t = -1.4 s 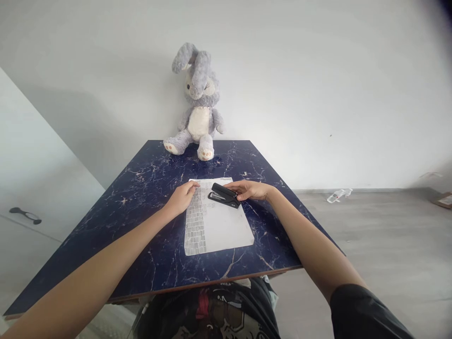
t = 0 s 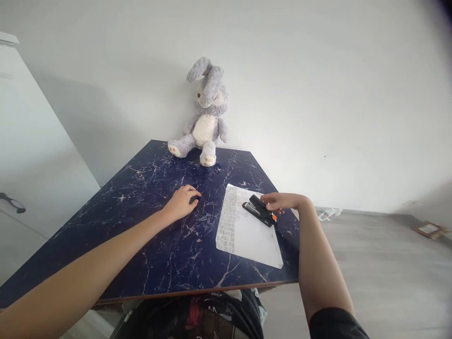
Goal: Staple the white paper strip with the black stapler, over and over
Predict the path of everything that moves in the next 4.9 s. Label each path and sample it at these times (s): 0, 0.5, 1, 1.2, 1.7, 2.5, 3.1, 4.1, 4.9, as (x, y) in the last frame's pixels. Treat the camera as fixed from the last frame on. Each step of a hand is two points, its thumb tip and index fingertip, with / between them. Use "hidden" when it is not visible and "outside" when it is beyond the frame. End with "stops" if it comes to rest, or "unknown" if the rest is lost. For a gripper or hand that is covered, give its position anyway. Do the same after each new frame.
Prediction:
black stapler: (260, 210) (259, 210) (258, 209) (236, 207) (167, 200) (168, 202) (208, 198) (215, 205) (213, 204)
white paper sheet with rows of staples: (247, 227) (246, 226) (246, 225) (225, 226) (150, 226) (150, 224) (193, 214) (200, 226) (201, 227)
left hand: (197, 199)/(202, 196) (197, 200)/(202, 196) (197, 196)/(201, 194) (168, 173)/(173, 173) (117, 175)/(118, 171) (116, 173)/(117, 171) (185, 186)/(190, 183) (193, 189)/(197, 191) (189, 185)/(194, 190)
right hand: (263, 208)/(265, 208) (261, 186)/(264, 194) (242, 188)/(239, 181) (220, 187)/(217, 179) (154, 182)/(149, 173) (177, 199)/(170, 194) (217, 198)/(210, 191) (219, 211)/(215, 199) (226, 208)/(213, 200)

